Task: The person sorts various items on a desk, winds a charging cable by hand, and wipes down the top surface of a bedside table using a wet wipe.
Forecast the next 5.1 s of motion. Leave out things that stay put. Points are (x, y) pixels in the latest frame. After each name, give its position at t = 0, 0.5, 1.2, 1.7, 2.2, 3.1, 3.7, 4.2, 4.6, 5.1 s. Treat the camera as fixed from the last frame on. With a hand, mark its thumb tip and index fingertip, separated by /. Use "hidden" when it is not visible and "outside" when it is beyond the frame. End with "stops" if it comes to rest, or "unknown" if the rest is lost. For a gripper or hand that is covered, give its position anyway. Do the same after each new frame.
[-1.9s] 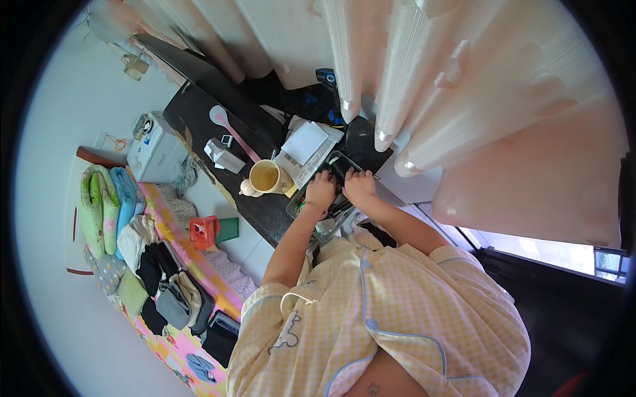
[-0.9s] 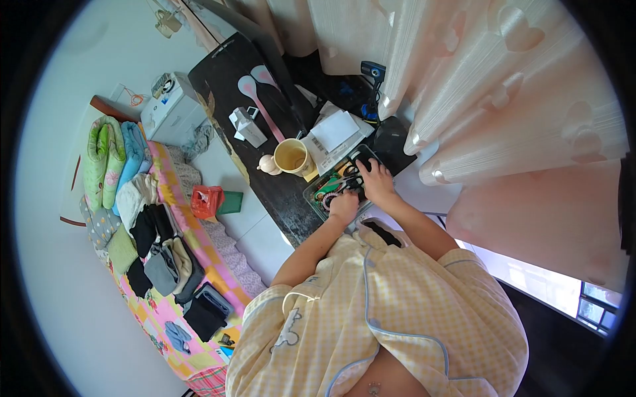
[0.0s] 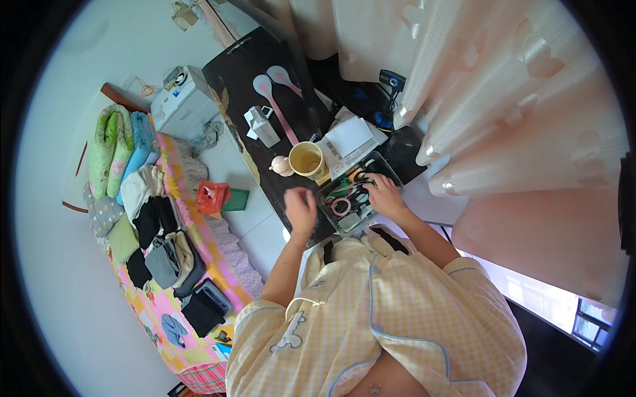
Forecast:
small pale pink figurine: (281, 166) (312, 175) (360, 191) (363, 196) stops
long white carton: (262, 127) (262, 127) (262, 127) (262, 127) (262, 127) (267, 137) (284, 195) (351, 181) (351, 185) (348, 180)
left hand: (308, 193)/(304, 192) (292, 170)/(283, 156) (360, 203)/(345, 191) (361, 212)/(355, 195) (297, 188)/(295, 192) (263, 143)/(263, 126) (286, 228)/(264, 221) (339, 194)/(330, 189) (338, 198)/(326, 192) (337, 199)/(323, 189)
right hand: (372, 194)/(367, 185) (358, 195)/(352, 188) (384, 179)/(378, 175) (373, 195)/(372, 190) (352, 175)/(354, 174) (355, 175)/(358, 176) (365, 164)/(363, 169) (375, 168)/(372, 164) (362, 175)/(372, 171) (366, 167)/(374, 168)

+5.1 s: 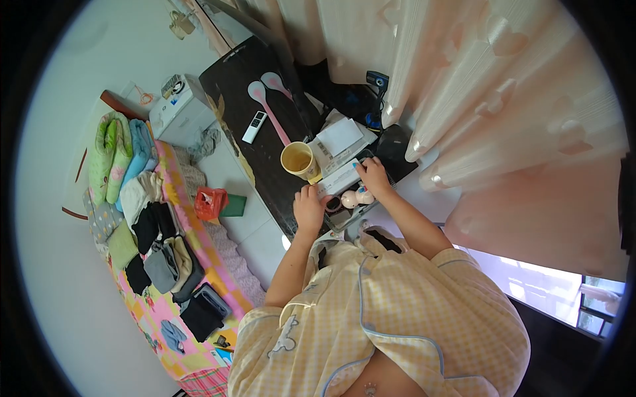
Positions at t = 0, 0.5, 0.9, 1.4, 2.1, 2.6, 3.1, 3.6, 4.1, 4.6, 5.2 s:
white remote control: (254, 127) (254, 127) (254, 127) (253, 123) (244, 152) (358, 200) (362, 203) (365, 207) (365, 207) (365, 207) hidden
left hand: (328, 196)/(315, 187) (292, 193)/(289, 193) (269, 166)/(262, 160) (263, 140)/(252, 133) (265, 159)/(253, 156) (349, 213)/(343, 206) (345, 220)/(339, 213) (306, 226)/(305, 222) (214, 263)/(212, 263) (194, 226)/(194, 229) (167, 154)/(168, 154)
right hand: (356, 165)/(364, 166) (353, 161)/(356, 156) (337, 155)/(336, 150) (350, 157)/(347, 152) (362, 163)/(358, 159) (372, 177)/(367, 174) (345, 201)/(348, 200) (308, 215)/(309, 213) (239, 229)/(240, 227) (222, 198)/(224, 197) (187, 131)/(188, 131)

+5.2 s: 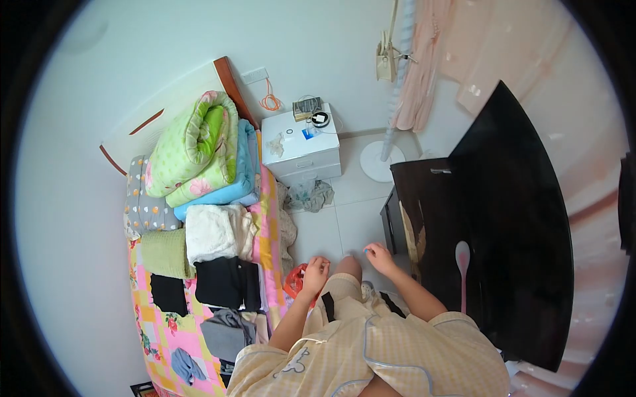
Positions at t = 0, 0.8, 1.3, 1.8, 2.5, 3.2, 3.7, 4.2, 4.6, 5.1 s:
black and gold flat box: (307, 108) (307, 108) (307, 108) (303, 107) (296, 137) (297, 120) (345, 126) (412, 217) (429, 270) (434, 337)
left hand: (328, 264)/(327, 263) (277, 152)/(277, 153) (290, 113)/(282, 117) (293, 110)/(286, 110) (285, 145)/(280, 137) (284, 122)/(283, 114) (331, 104)/(333, 113) (405, 185)/(411, 193) (439, 242)/(437, 252) (450, 317)/(450, 316)
right hand: (368, 251)/(368, 249) (339, 153)/(342, 154) (328, 111)/(329, 110) (315, 107)/(316, 102) (313, 136)/(309, 127) (312, 122)/(315, 111) (362, 131)/(372, 131) (429, 246)/(433, 236) (433, 303)/(432, 293) (421, 361)/(422, 358)

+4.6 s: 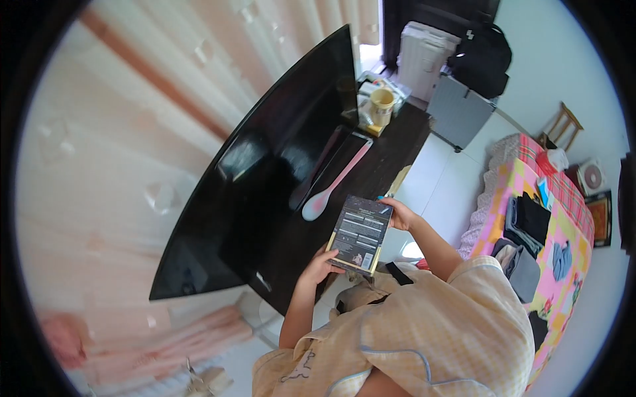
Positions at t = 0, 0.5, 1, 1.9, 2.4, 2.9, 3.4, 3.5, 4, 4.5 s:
black and gold flat box: (360, 234) (400, 164) (412, 123) (401, 122) (399, 122) (405, 114) (407, 115) (406, 118) (411, 109) (407, 106)
left hand: (335, 251)/(341, 242) (373, 176)/(371, 175) (391, 142)/(389, 142) (382, 145)/(378, 146) (388, 150)/(385, 151) (400, 145)/(373, 130) (404, 152)/(380, 130) (404, 151)/(375, 133) (397, 133)/(376, 140) (390, 129)/(376, 139)
right hand: (379, 204)/(371, 211) (421, 161)/(415, 161) (424, 124)/(421, 124) (407, 128)/(406, 124) (406, 110)/(410, 108) (394, 105)/(395, 108) (391, 106)/(392, 110) (395, 106)/(396, 110) (410, 113)/(408, 112) (409, 109)/(407, 102)

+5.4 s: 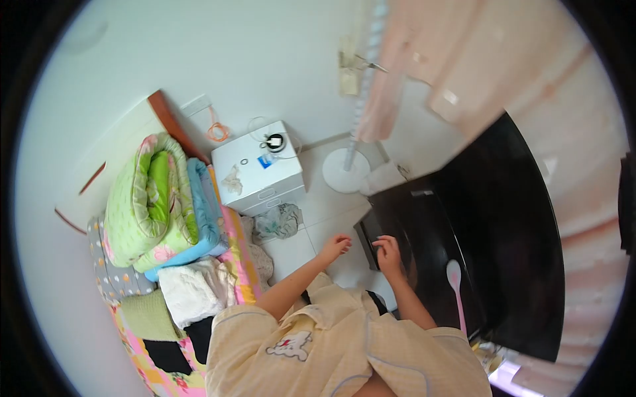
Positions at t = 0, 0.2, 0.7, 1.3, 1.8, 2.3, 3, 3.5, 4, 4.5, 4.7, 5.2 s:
round black tin with silver rim: (275, 143) (275, 143) (275, 143) (276, 141) (271, 135) (272, 125) (321, 178) (364, 241) (426, 330) (434, 368) (425, 380) (444, 385)
white charger with cable: (274, 142) (274, 142) (274, 142) (274, 142) (276, 150) (277, 147) (292, 129) (351, 174) (415, 270) (433, 317) (448, 313) (456, 326)
left hand: (348, 239)/(351, 239) (297, 225)/(301, 225) (266, 194)/(269, 196) (270, 180)/(272, 181) (267, 140)/(258, 133) (256, 135)/(253, 140) (262, 136)/(262, 142) (348, 224)/(358, 212) (412, 300)/(412, 300) (428, 339)/(425, 339) (441, 338)/(440, 335) (457, 354)/(452, 354)
right hand: (382, 246)/(377, 243) (344, 223)/(338, 219) (304, 174)/(307, 170) (285, 148)/(288, 143) (281, 142)/(285, 137) (284, 132)/(288, 128) (336, 194)/(340, 190) (373, 258)/(387, 255) (414, 335)/(428, 338) (418, 369)/(437, 379) (411, 381)/(422, 393) (429, 386)/outside

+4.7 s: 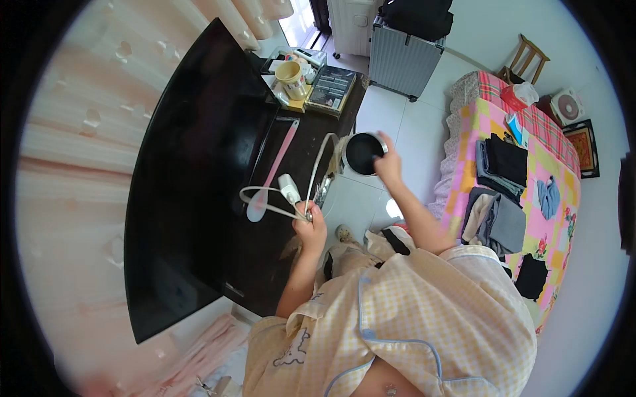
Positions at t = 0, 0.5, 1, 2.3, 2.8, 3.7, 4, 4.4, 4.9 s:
round black tin with silver rim: (365, 154) (353, 144) (394, 92) (336, 70) (332, 78) stops
white charger with cable: (289, 189) (291, 170) (331, 118) (301, 152) (364, 163) (371, 117) (404, 158) (423, 206) (429, 175)
left hand: (313, 205)/(311, 207) (312, 174)/(316, 178) (366, 112)/(367, 116) (323, 99)/(328, 98) (377, 107)/(375, 105) (452, 127)/(449, 121) (444, 135)/(437, 140) (450, 166)/(440, 172) (451, 155)/(443, 156)
right hand: (377, 158)/(380, 132) (367, 151)/(370, 121) (400, 104)/(399, 81) (334, 66)/(335, 69) (332, 62)/(330, 58) (406, 88)/(394, 94) (440, 121)/(427, 131) (424, 132)/(417, 135) (457, 136)/(458, 144)

